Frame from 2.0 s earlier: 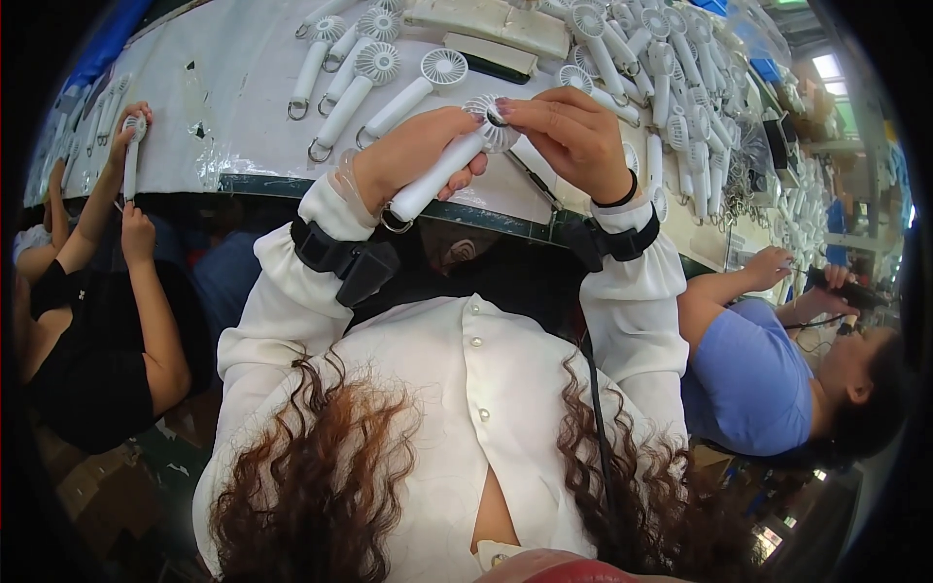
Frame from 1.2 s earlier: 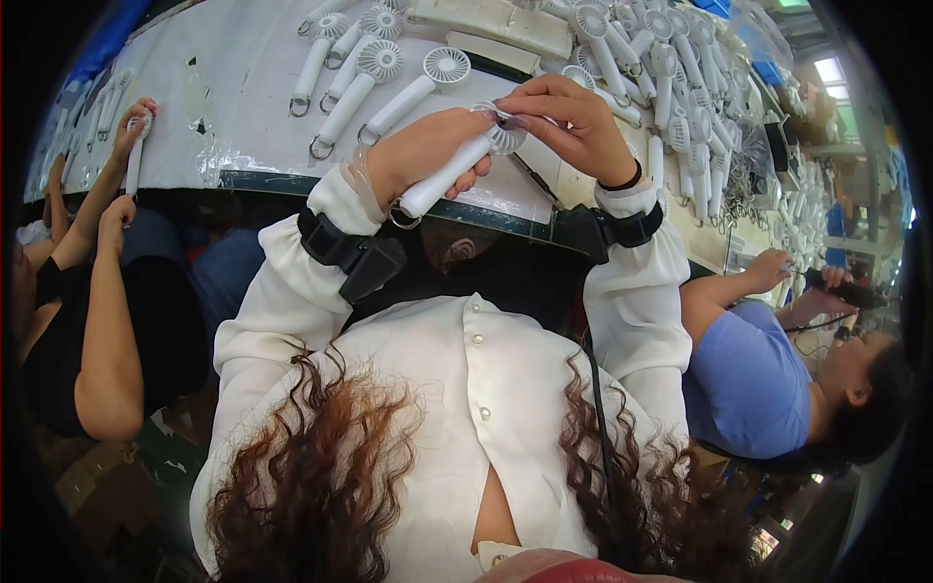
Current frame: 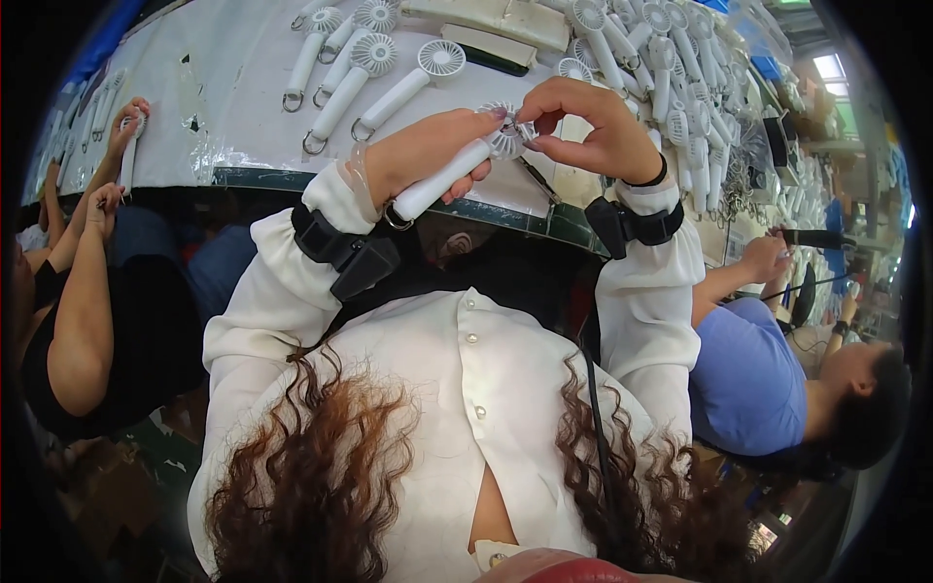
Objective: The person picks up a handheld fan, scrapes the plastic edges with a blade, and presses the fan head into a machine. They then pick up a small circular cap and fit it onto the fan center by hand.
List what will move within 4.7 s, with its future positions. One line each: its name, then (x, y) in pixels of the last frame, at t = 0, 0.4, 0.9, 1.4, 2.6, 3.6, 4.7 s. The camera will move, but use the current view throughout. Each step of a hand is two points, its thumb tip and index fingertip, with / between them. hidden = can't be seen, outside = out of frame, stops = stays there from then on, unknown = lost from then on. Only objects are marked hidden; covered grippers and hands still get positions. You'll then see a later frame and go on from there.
left hand: (495, 116)/(491, 158) (503, 118)/(507, 145) (498, 112)/(504, 135) (505, 115)/(496, 137) (501, 124)/(486, 138) (481, 117)/(491, 148) (479, 111)/(487, 146)
right hand: (542, 144)/(526, 120) (533, 149)/(518, 130) (533, 133)/(521, 113) (536, 123)/(520, 99) (527, 129)/(511, 110) (522, 137)/(505, 121) (525, 130)/(503, 118)

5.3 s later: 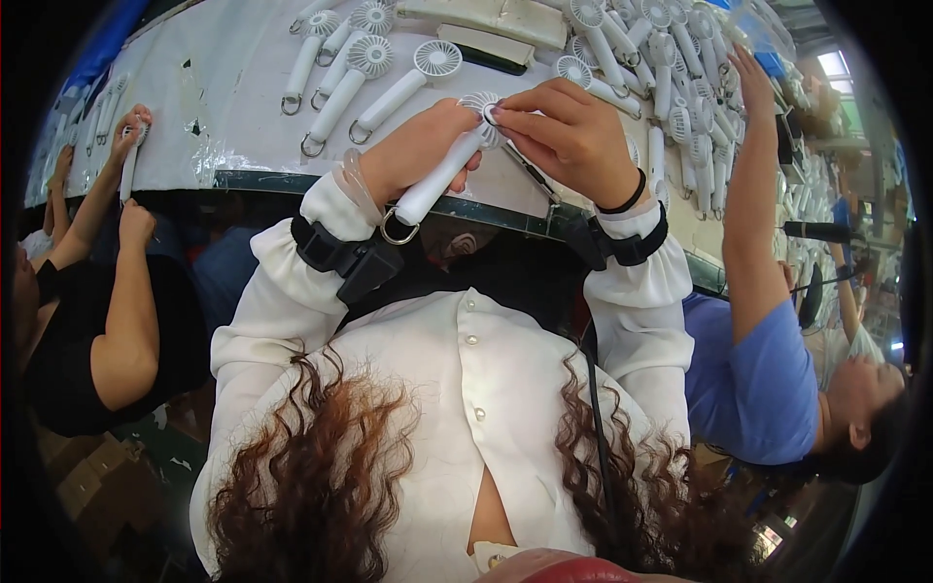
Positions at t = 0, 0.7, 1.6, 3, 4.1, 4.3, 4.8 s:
white handheld fan: (449, 163) (446, 162) (445, 163) (455, 143) (487, 56) (490, 53) (488, 45)
left hand: (473, 109)/(481, 139) (474, 112)/(480, 137) (468, 115)/(472, 134) (478, 115)/(479, 110) (503, 23)/(506, 52) (507, 19)/(510, 45) (496, 63)/(475, 39)
right hand: (518, 130)/(501, 113) (527, 139)/(506, 119) (526, 145)/(499, 121) (501, 106)/(506, 73) (526, 50)/(517, 23) (529, 45)/(518, 20) (526, 37)/(514, 17)

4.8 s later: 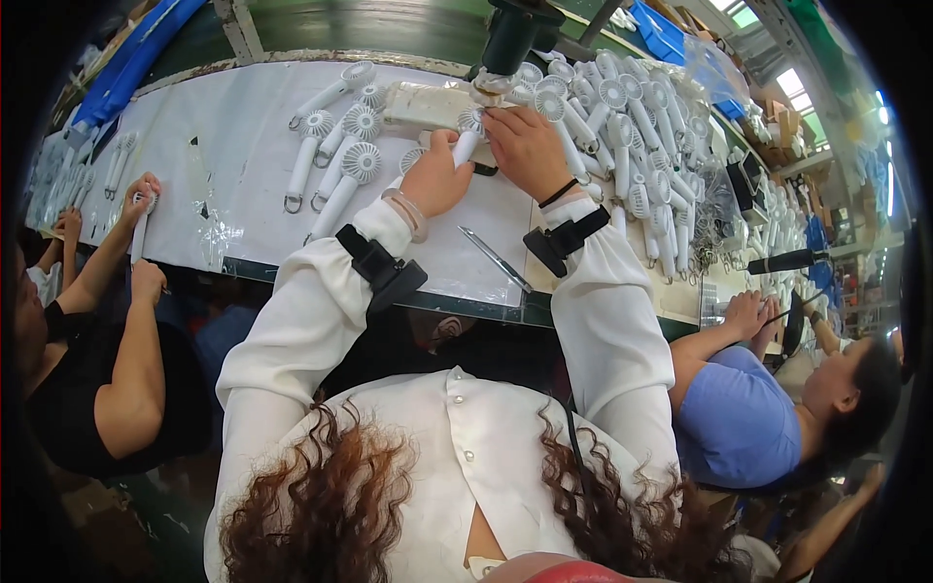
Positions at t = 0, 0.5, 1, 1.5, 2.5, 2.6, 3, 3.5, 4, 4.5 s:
white handheld fan: (464, 146) (460, 155) (452, 233) (419, 286) (424, 269) (424, 268) (423, 270) stops
left hand: (470, 163)/(452, 139) (462, 175)/(449, 145) (433, 197)/(469, 202) (436, 222)/(469, 236) (446, 207)/(480, 224) (444, 207)/(479, 223) (442, 209)/(480, 225) (437, 212)/(472, 223) (433, 215)/(464, 229) (438, 234)/(463, 234)
right hand: (495, 137)/(484, 119) (493, 144)/(477, 119) (488, 212)/(481, 174) (477, 269)/(464, 244) (484, 249)/(469, 232) (483, 250)/(467, 233) (487, 254)/(469, 237) (486, 261)/(461, 239) stops

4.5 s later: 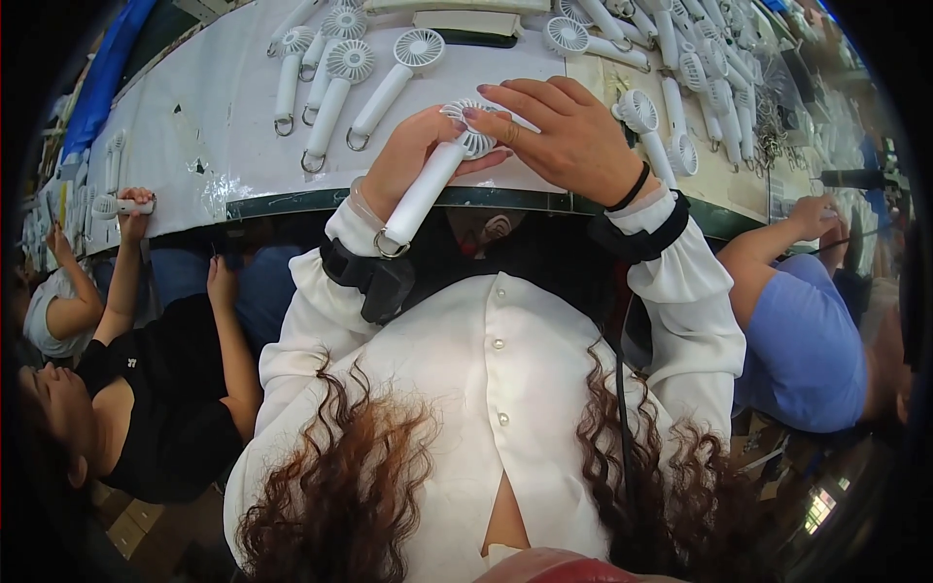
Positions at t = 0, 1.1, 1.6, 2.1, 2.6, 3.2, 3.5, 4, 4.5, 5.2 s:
white handheld fan: (436, 171) (445, 164) (467, 139) (471, 132) (465, 135) (478, 38) (468, 16) (472, 6) (474, 10) (453, 26)
left hand: (451, 118)/(484, 115) (480, 134)/(481, 82) (488, 118)/(487, 94) (484, 112)/(480, 93) (481, 97)/(490, 82) (488, 62)/(471, 40) (471, 31)/(454, 23) (469, 23)/(453, 15) (477, 24)/(456, 18) (457, 61)/(435, 44)
right hand: (513, 138)/(474, 116) (494, 125)/(490, 76) (504, 105)/(496, 62) (503, 101)/(502, 54) (506, 84)/(492, 54) outside outside unknown

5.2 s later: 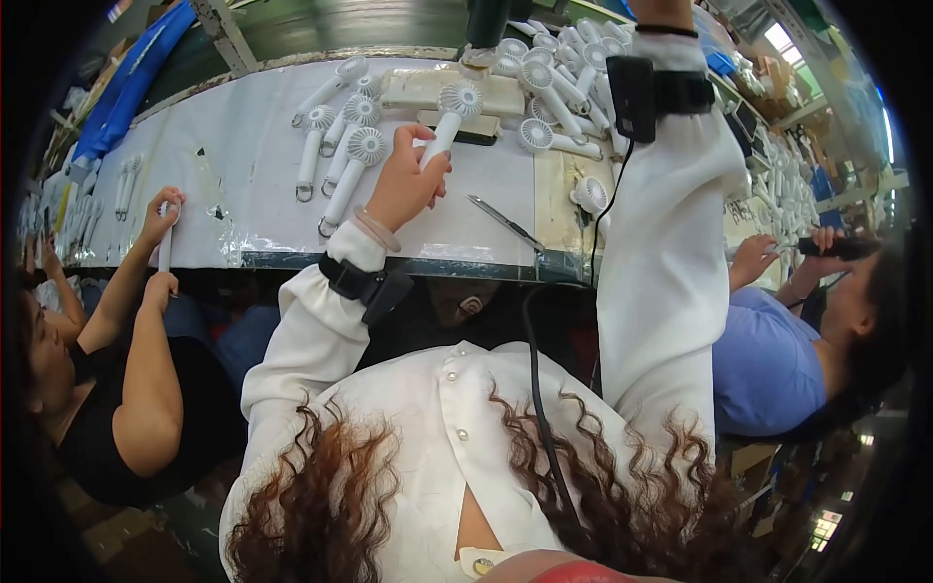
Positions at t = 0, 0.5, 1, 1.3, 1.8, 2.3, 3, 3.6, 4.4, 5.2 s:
white handheld fan: (446, 128) (458, 178) (407, 202) (399, 195) (396, 203) stops
white handheld fan: (592, 201) (592, 201) (601, 206) (599, 211) (506, 184) (476, 191) (475, 219) (470, 225) (464, 241) (459, 238)
left hand: (447, 157)/(430, 141) (451, 213)/(439, 192) (406, 214)/(387, 203) (396, 207)/(378, 198) (487, 171)/(490, 158) (480, 170)/(495, 178) (484, 192)/(494, 206) (484, 196)/(485, 214) (499, 205)/(491, 228) (489, 203)/(491, 228)
right hand: outside (475, 151)/(472, 124) (582, 212)/(587, 197) (598, 218)/(610, 208) (512, 183)/(491, 189) (529, 159)/(522, 132) (517, 188)/(505, 173) (502, 177)/(500, 170) (518, 196)/(509, 184) (510, 204)/(500, 188)

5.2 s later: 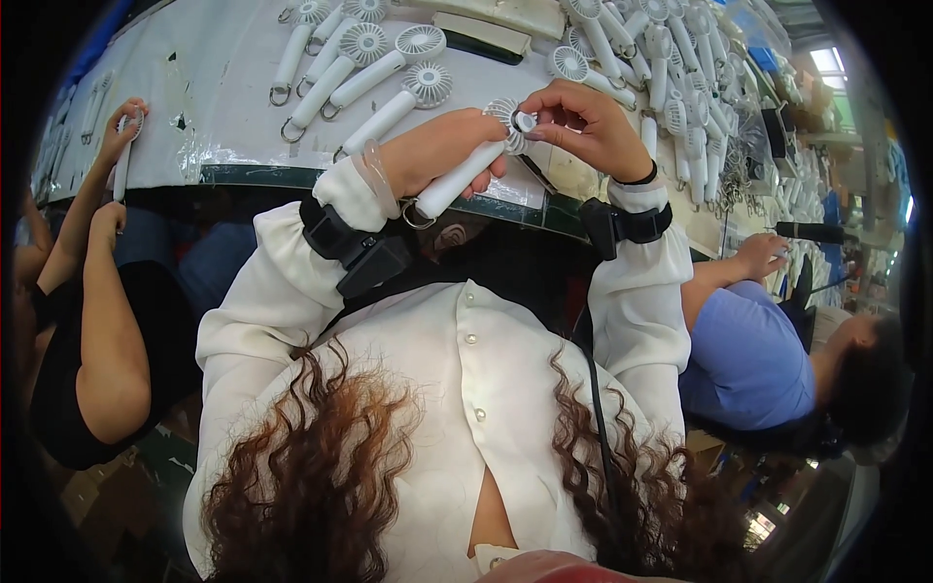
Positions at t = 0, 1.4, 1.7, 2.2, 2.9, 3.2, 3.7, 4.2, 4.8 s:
white handheld fan: (471, 163) (464, 149) (462, 150) (459, 151) (464, 148) (467, 145) (471, 141) (472, 139) (489, 47)
left hand: (510, 127)/(505, 158) (488, 113)/(490, 131) (488, 111)/(484, 136) (483, 108)/(481, 137) (487, 103)/(487, 134) (490, 106)/(489, 132) (498, 112)/(488, 125) (495, 114)/(490, 121) (499, 67)/(480, 63)
right hand: (534, 134)/(524, 113) (528, 137)/(509, 102) (529, 140)/(509, 107) (526, 139)/(500, 106) (520, 94)/(498, 86) (508, 100)/(492, 84) (514, 101)/(499, 73) (512, 98)/(501, 70) (515, 18)/(521, 6)

